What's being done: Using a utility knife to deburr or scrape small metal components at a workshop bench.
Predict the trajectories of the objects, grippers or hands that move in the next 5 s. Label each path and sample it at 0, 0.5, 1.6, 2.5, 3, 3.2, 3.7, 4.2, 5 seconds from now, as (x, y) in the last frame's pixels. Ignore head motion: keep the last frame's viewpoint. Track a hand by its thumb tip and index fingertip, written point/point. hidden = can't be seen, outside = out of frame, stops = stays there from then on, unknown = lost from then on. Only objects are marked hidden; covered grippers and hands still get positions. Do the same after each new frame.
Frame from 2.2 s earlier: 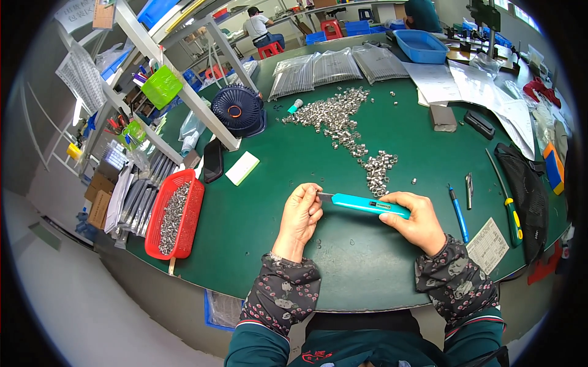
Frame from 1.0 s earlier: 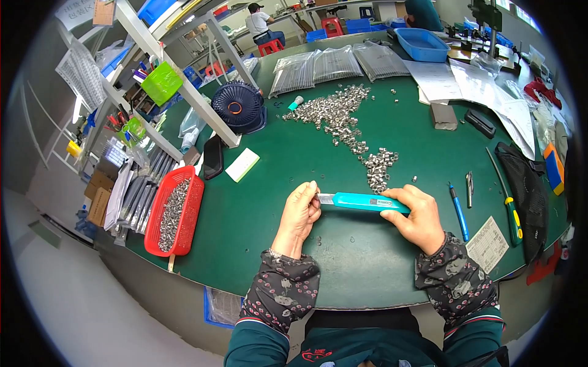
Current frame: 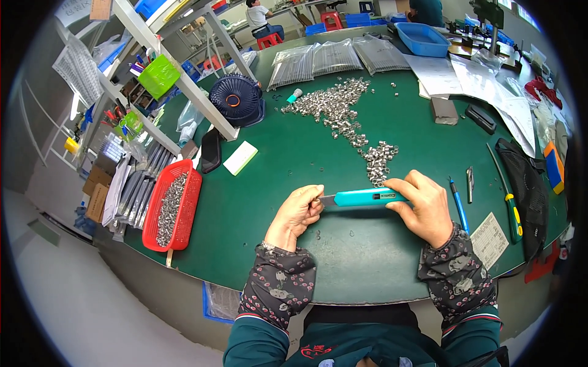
teal utility knife: (367, 197) (367, 193) (367, 193) (366, 179) (378, 178) (370, 187) (366, 195) (373, 191) (366, 193)
handful of small metal parts: (320, 199) (314, 190) (317, 183) (309, 185) (309, 185) (310, 182) (317, 183) (308, 187) (314, 180)
left hand: (319, 184)/(313, 201) (311, 176)/(316, 192) (314, 178)/(318, 177) (302, 173)/(312, 177) (305, 174)/(313, 173) (306, 176)/(312, 173) (311, 178)/(316, 177) (303, 174)/(314, 176) (306, 174)/(314, 176)
right hand: (392, 208)/(392, 185) (395, 205)/(394, 184) (386, 206)/(388, 190) (399, 196)/(396, 179) (396, 197)/(399, 180) (388, 204)/(393, 191) (383, 211)/(385, 203) (393, 204)/(396, 189) (385, 203)/(386, 199)

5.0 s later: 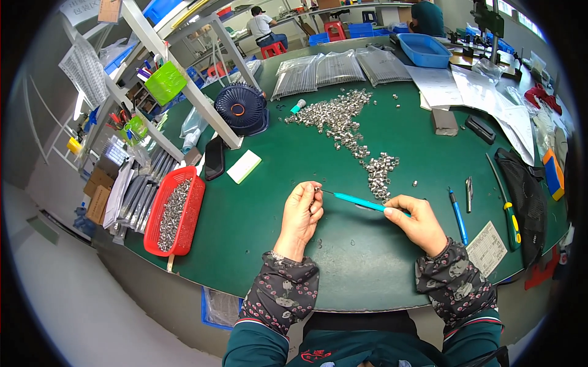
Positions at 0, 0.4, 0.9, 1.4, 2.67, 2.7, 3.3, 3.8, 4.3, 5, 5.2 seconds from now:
teal utility knife: (367, 204) (364, 206) (373, 189) (368, 198) (377, 188) (377, 187) (391, 166) (384, 173) (367, 199) (363, 205) (364, 204)
handful of small metal parts: (316, 190) (317, 192) (312, 194) (315, 190) (311, 198) (311, 199) (366, 204) (338, 199) (309, 188) (314, 192) (315, 192)
left hand: (308, 184)/(317, 186) (310, 185)/(318, 187) (305, 184)/(315, 188) (311, 187)/(316, 182) (308, 187)/(318, 187) (308, 187)/(319, 187) (377, 208)/(369, 203) (343, 191)/(343, 190) (305, 187)/(309, 181) (308, 186)/(316, 186) (309, 186)/(316, 187)
right hand: (385, 213)/(387, 209) (382, 217)/(382, 215) (392, 210)/(399, 192) (387, 212)/(389, 200) (395, 206)/(400, 190) (395, 204)/(401, 188) (403, 187)/(411, 174) (397, 192)/(404, 180) (386, 213)/(385, 204) (382, 217)/(384, 206) (383, 217)/(386, 203)

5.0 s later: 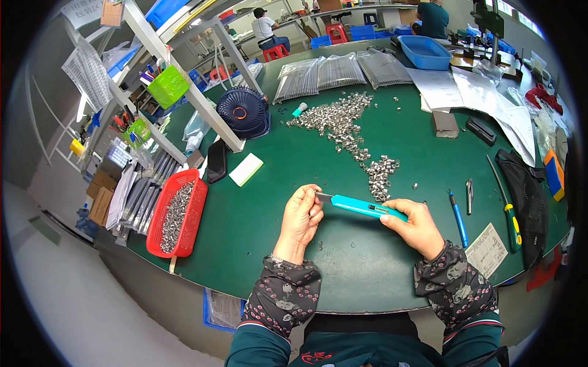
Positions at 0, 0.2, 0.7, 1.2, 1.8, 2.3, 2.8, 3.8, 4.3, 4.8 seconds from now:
handful of small metal parts: (315, 195) (316, 194) (318, 196) (318, 200) (317, 208) (323, 213) (320, 200) (319, 195) (319, 197) (321, 199)
left hand: (309, 189)/(317, 189) (310, 189)/(317, 190) (311, 188)/(318, 193) (311, 187)/(318, 198) (316, 193)/(317, 208) (323, 200)/(322, 213) (312, 190)/(319, 196) (315, 193)/(317, 188) (315, 194)/(319, 190) (317, 196)/(322, 193)
right hand: (382, 219)/(384, 209) (383, 219)/(386, 206) (385, 217)/(388, 202) (386, 218)/(389, 202) (389, 218)/(391, 201) (398, 214)/(398, 195) (394, 216)/(398, 198) (385, 218)/(387, 213) (387, 215)/(390, 204) (388, 213)/(394, 200)

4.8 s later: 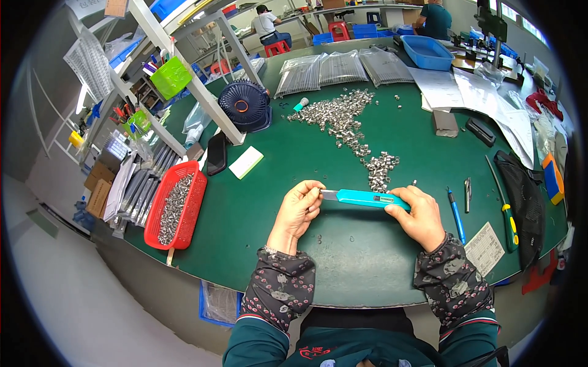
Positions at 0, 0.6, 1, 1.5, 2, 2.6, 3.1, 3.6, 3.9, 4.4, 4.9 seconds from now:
teal utility knife: (367, 199) (369, 198) (372, 187) (373, 189) (366, 202) (365, 198) (366, 197) (365, 203) (367, 202) (375, 202) (394, 162)
handful of small metal parts: (321, 193) (322, 195) (321, 189) (312, 194) (318, 188) (318, 190) (317, 185) (317, 189) (320, 192) (312, 199) (367, 199)
left hand: (316, 190)/(321, 187) (317, 190)/(321, 189) (315, 187)/(320, 186) (310, 184)/(318, 183) (311, 184)/(318, 183) (312, 184)/(319, 188) (310, 180)/(320, 180) (310, 182)/(321, 184) (316, 183)/(324, 192) (308, 182)/(321, 193) (375, 204)/(375, 195)
right hand: (387, 208)/(393, 195) (391, 208)/(397, 191) (394, 205)/(401, 189) (392, 204)/(402, 192) (382, 213)/(390, 209) (385, 211)/(396, 201) (384, 211)/(396, 202) (381, 217)/(390, 208) (386, 215)/(395, 199) (392, 212)/(399, 201) (407, 182)/(417, 175)

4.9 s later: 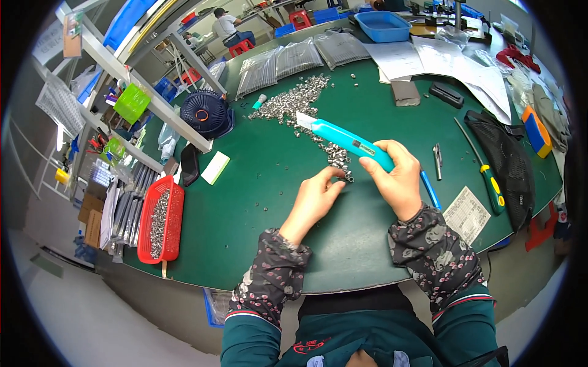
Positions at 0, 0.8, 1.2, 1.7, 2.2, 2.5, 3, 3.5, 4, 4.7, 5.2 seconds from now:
teal utility knife: (347, 141) (330, 170) (327, 185) (329, 186) (328, 179) (328, 184) (327, 187) (327, 188) (330, 179) (328, 187) (327, 189)
handful of small metal parts: (333, 183) (279, 188) (275, 181) (282, 184) (278, 183) (280, 180) (279, 181) (283, 186) (276, 187) stops
left hand: (341, 186)/(341, 177) (276, 180)/(280, 174) (273, 181)/(276, 175) (275, 180)/(283, 180) (272, 178)/(282, 173) (272, 180)/(280, 173) (272, 178)/(281, 174) (274, 180)/(283, 183) (269, 177)/(280, 173) (267, 178)/(280, 181) (267, 177)/(281, 178)
right hand: (364, 160)/(374, 151) (349, 183)/(353, 168) (345, 195)/(346, 179) (347, 197)/(348, 181) (349, 191)/(352, 174) (347, 195)/(350, 177) (346, 197)/(348, 180) (346, 199)/(348, 182) (350, 192)/(352, 175) (346, 199)/(347, 181) (346, 200)/(348, 181)

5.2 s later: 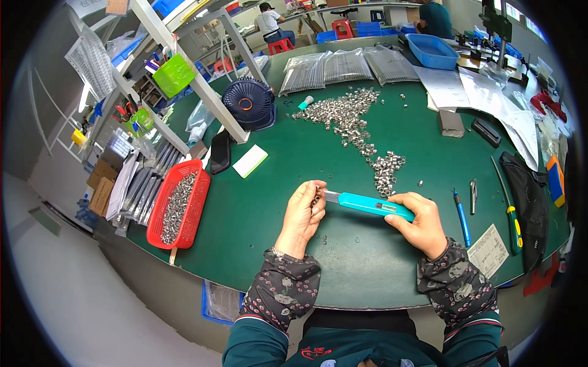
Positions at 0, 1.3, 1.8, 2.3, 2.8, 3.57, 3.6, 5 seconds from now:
teal utility knife: (370, 206) (384, 183) (378, 183) (431, 135) (453, 145) (468, 139) (464, 138) (372, 205)
handful of small metal parts: (316, 196) (239, 188) hidden hidden hidden hidden hidden hidden
small silver metal sleeve: (420, 183) (420, 183) (420, 183) (420, 183) (420, 183) hidden hidden (330, 180)
left hand: (309, 182)/(323, 186) (231, 173)/(234, 173) (166, 195)/(170, 192) (259, 245)/(261, 241) (366, 247)/(371, 229) (408, 193)/(412, 187) (409, 195)/(413, 189) (326, 180)/(331, 176)
right hand: (387, 220)/(392, 202) (403, 202)/(407, 189) (391, 200)/(398, 183) (429, 165)/(429, 166) (440, 161)/(437, 167) (449, 155)/(444, 160) (448, 155)/(444, 160) (381, 226)/(388, 214)

